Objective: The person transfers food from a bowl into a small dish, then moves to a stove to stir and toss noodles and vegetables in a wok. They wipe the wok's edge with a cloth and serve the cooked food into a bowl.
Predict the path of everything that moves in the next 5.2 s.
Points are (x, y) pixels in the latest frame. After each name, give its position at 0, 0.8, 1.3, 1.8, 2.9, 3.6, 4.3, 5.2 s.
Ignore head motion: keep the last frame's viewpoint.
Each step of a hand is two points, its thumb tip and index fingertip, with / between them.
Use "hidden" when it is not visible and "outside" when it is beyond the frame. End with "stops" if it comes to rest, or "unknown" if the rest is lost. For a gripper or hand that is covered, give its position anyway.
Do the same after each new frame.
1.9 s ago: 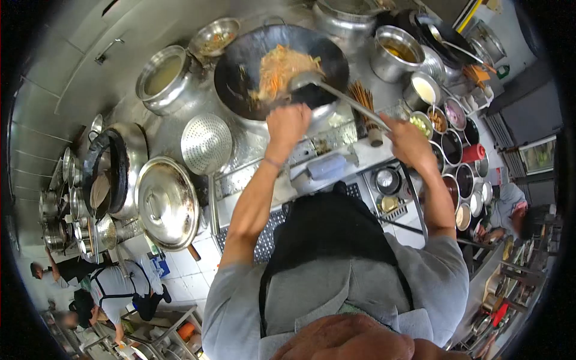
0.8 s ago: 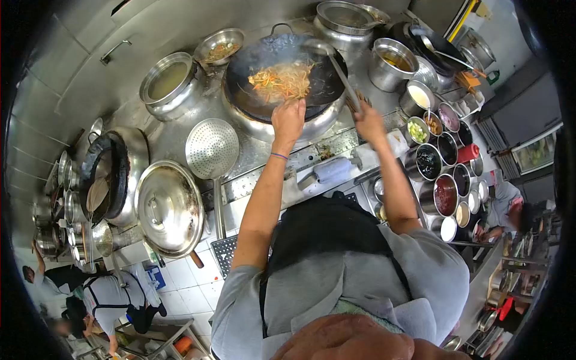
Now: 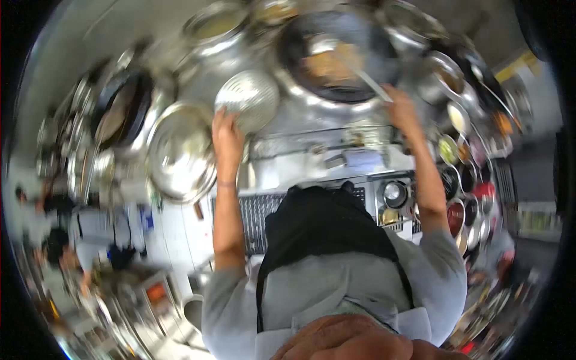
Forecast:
steel ladle with dark wooden handle: (367, 79) (432, 105) stops
large steel lid: (183, 152) (184, 153) (170, 219) (189, 299) (208, 297) (206, 287) hidden hidden
left hand: (233, 124)/(235, 114) (171, 137)/(163, 147) (175, 206)/(163, 206) (192, 290)/(182, 285) (207, 283)/(207, 284) (244, 266)/(242, 266) (317, 225)/(307, 228) (363, 80)/(348, 79)
right hand: (385, 105)/(384, 86) (379, 190)/(377, 185) (395, 207)/(394, 201) (385, 241)/(383, 237) (342, 267)/(343, 260) (337, 270)/(339, 267) (349, 265)/(348, 267) (365, 194)/(365, 194)

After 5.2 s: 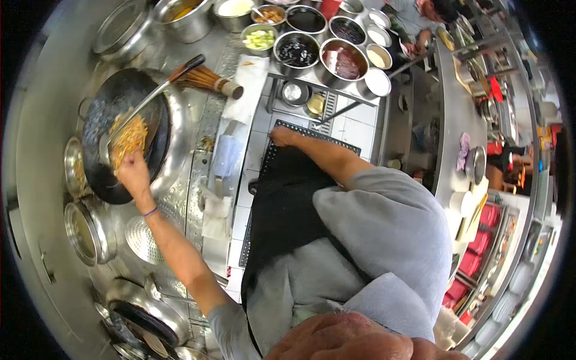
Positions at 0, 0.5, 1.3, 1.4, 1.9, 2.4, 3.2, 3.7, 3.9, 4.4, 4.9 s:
black wok: (121, 137) (117, 135) (127, 151) (127, 157) (126, 154) (125, 156) (124, 156) (126, 155) (128, 156) (132, 148) (138, 138)
stir-fried noodles and vegetables: (129, 138) (129, 138) (141, 152) (139, 156) (138, 152) (138, 154) (137, 154) (138, 153) (138, 155) (130, 152) (133, 148)
left hand: (136, 147)/(136, 159) (161, 137)/(152, 155) (179, 149)/(181, 163) (176, 154)/(180, 171) (174, 147)/(180, 165) (173, 150)/(178, 170) (171, 150)/(177, 173) (175, 148)/(180, 169) (178, 152)/(182, 172) (164, 141)/(164, 157) (144, 143)/(150, 153)
right hand: (274, 140)/(274, 139) (244, 127)/(246, 125) (240, 119)/(242, 117) (241, 120)/(243, 118) (243, 116)/(245, 114) (243, 113)/(246, 112) (244, 115)/(245, 113) (243, 116)/(245, 114) (242, 118)/(244, 115) (262, 136)/(260, 135) (164, 110)/(150, 105)

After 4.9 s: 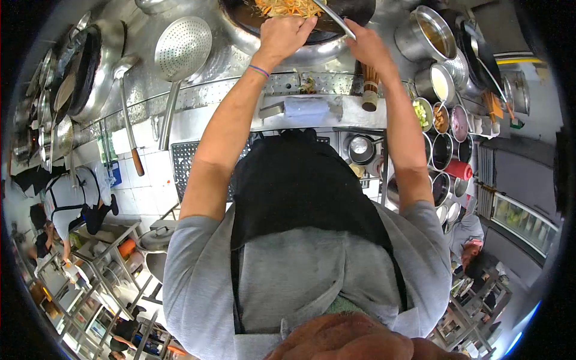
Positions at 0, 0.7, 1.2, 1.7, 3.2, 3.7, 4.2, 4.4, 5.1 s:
black wok: (299, 11) (294, 23) (303, 29) (290, 35) (292, 6) (285, 9) (288, 17) (284, 7) outside
steel ladle with dark wooden handle: (337, 20) (372, 36) (379, 66) (371, 36) (373, 46) (366, 51) (363, 34) (378, 53) (345, 41)
stir-fried noodles and vegetables: (288, 7) hidden hidden hidden (290, 1) outside outside outside outside
left hand: (315, 25)/(300, 31) (311, 20)/(303, 23) (315, 32)/(305, 38) (311, 63)/(299, 72) (310, 24)/(302, 29) (315, 39)/(307, 45) (305, 68)/(294, 74) (310, 29)/(299, 35) (306, 22)/(295, 29)
right hand: (346, 39)/(349, 23) (391, 58)/(385, 36) (407, 99)/(404, 76) (393, 66)/(392, 48) (389, 87)/(392, 70) (396, 87)/(393, 63) (387, 68)/(386, 49) (417, 93)/(410, 67) (346, 70)/(356, 53)

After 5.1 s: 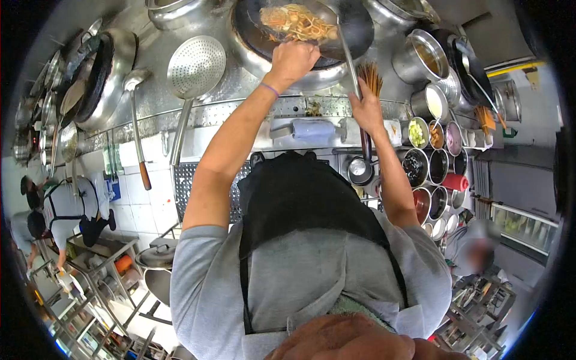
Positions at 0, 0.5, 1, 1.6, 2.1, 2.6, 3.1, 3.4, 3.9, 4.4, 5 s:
steel ladle with dark wooden handle: (351, 67) (339, 42) (338, 36) (378, 76) (361, 64) (358, 59) (330, 28) (373, 36) (359, 61) (336, 38) (336, 40)
white cloth: hidden (262, 132) (262, 132) (262, 132) (262, 132) (262, 132) (258, 123) (255, 118) (263, 125) (253, 127) (238, 120)
left hand: (318, 49)/(307, 55) (278, 307)/(249, 337) (280, 303)/(255, 346) (322, 50)/(312, 50) (331, 52)/(321, 57) (315, 53)/(307, 58) (303, 87)/(296, 63) (261, 121)/(245, 106) (272, 132)/(251, 124) (258, 126)/(256, 123) (231, 117)/(251, 106)
right hand: (352, 94)/(360, 78) (340, 64)/(340, 55) (360, 56)/(353, 38) (402, 110)/(400, 90) (387, 94)/(381, 74) (359, 92)/(366, 76) (345, 48)/(341, 30) (391, 60)/(386, 41) (353, 76)/(361, 64) (334, 41)/(331, 41) (343, 52)/(341, 36)

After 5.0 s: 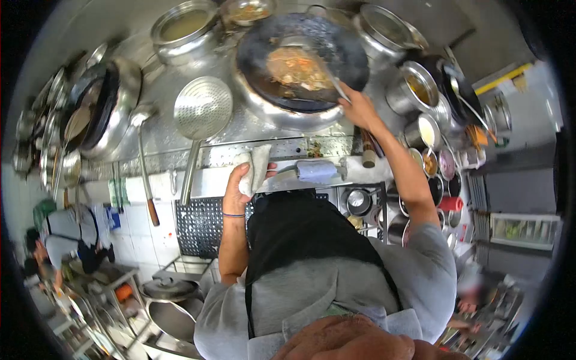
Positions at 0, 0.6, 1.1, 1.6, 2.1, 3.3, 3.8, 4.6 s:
black wok: (302, 61) (302, 61) (302, 61) (302, 61) (302, 61) (305, 60) (304, 61) (307, 78)
steel ladle with dark wooden handle: (337, 86) (350, 108) (350, 108) (350, 108) (350, 108) (351, 79) (349, 94) (391, 144)
white cloth: (254, 169) (276, 173) (262, 173) (268, 179) (279, 171) (289, 99) (292, 101) (313, 126)
stir-fried noodles and vegetables: (298, 69) (297, 67) (297, 67) (297, 67) (297, 67) (297, 67) (304, 75) (299, 82)
left hand: (244, 164)/(261, 152) (284, 163)/(280, 146) (224, 176)/(238, 155) (254, 177)/(266, 168) (279, 156)/(272, 148) (281, 79)/(291, 83) (298, 84)/(299, 95) (312, 112)/(317, 117)
right hand: (343, 97)/(341, 81) (311, 150)/(305, 129) (298, 167)/(294, 149) (290, 165)/(286, 156) (293, 164)/(288, 164) (350, 89)/(348, 86) (370, 120)/(368, 103) (406, 160)/(400, 138)

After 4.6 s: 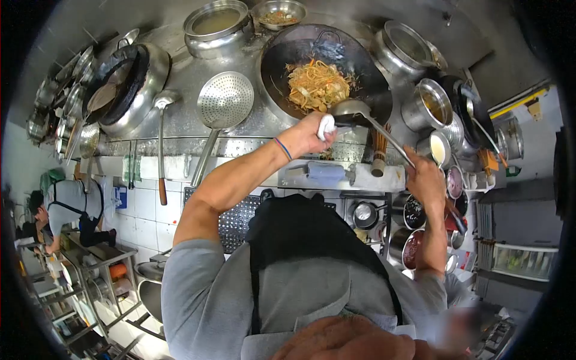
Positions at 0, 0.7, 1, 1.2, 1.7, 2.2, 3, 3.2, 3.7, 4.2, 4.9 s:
black wok: (326, 83) (334, 84) (333, 97) (333, 97) (330, 75) (330, 67) (333, 63) (336, 65) (347, 67) (361, 68) (351, 62)
steel ladle with dark wooden handle: (398, 148) (387, 97) (394, 99) (384, 120) (404, 100) (388, 107) (384, 108) (386, 103) (371, 130) (373, 134) (362, 131)
white cloth: (326, 126) (317, 121) (319, 161) (309, 156) (307, 130) (317, 109) (319, 107) (315, 105) (311, 107) (305, 108) (305, 107)
stir-fried noodles and vegetables: (319, 86) (322, 74) (325, 68) (325, 98) (322, 67) (326, 75) (327, 67) (337, 57) (326, 75) (329, 72) (326, 70)
left hand: (327, 113)/(331, 118) (320, 109)/(322, 115) (327, 150)/(324, 152) (317, 148)/(313, 149) (314, 118)/(313, 121) (320, 98)/(321, 102) (320, 85)/(326, 96) (319, 86)/(325, 101) (320, 91)/(323, 104) (317, 101)/(320, 109) (316, 100)/(316, 105)
right hand: (411, 165)/(407, 144) (380, 92)/(379, 97) (381, 85)/(383, 92) (370, 102)/(366, 105) (401, 88)/(385, 88) (382, 92)/(377, 95) (380, 94)/(372, 95) (386, 94)/(382, 96) (372, 128)/(364, 125) (372, 127)/(370, 132) (361, 127)/(358, 127)

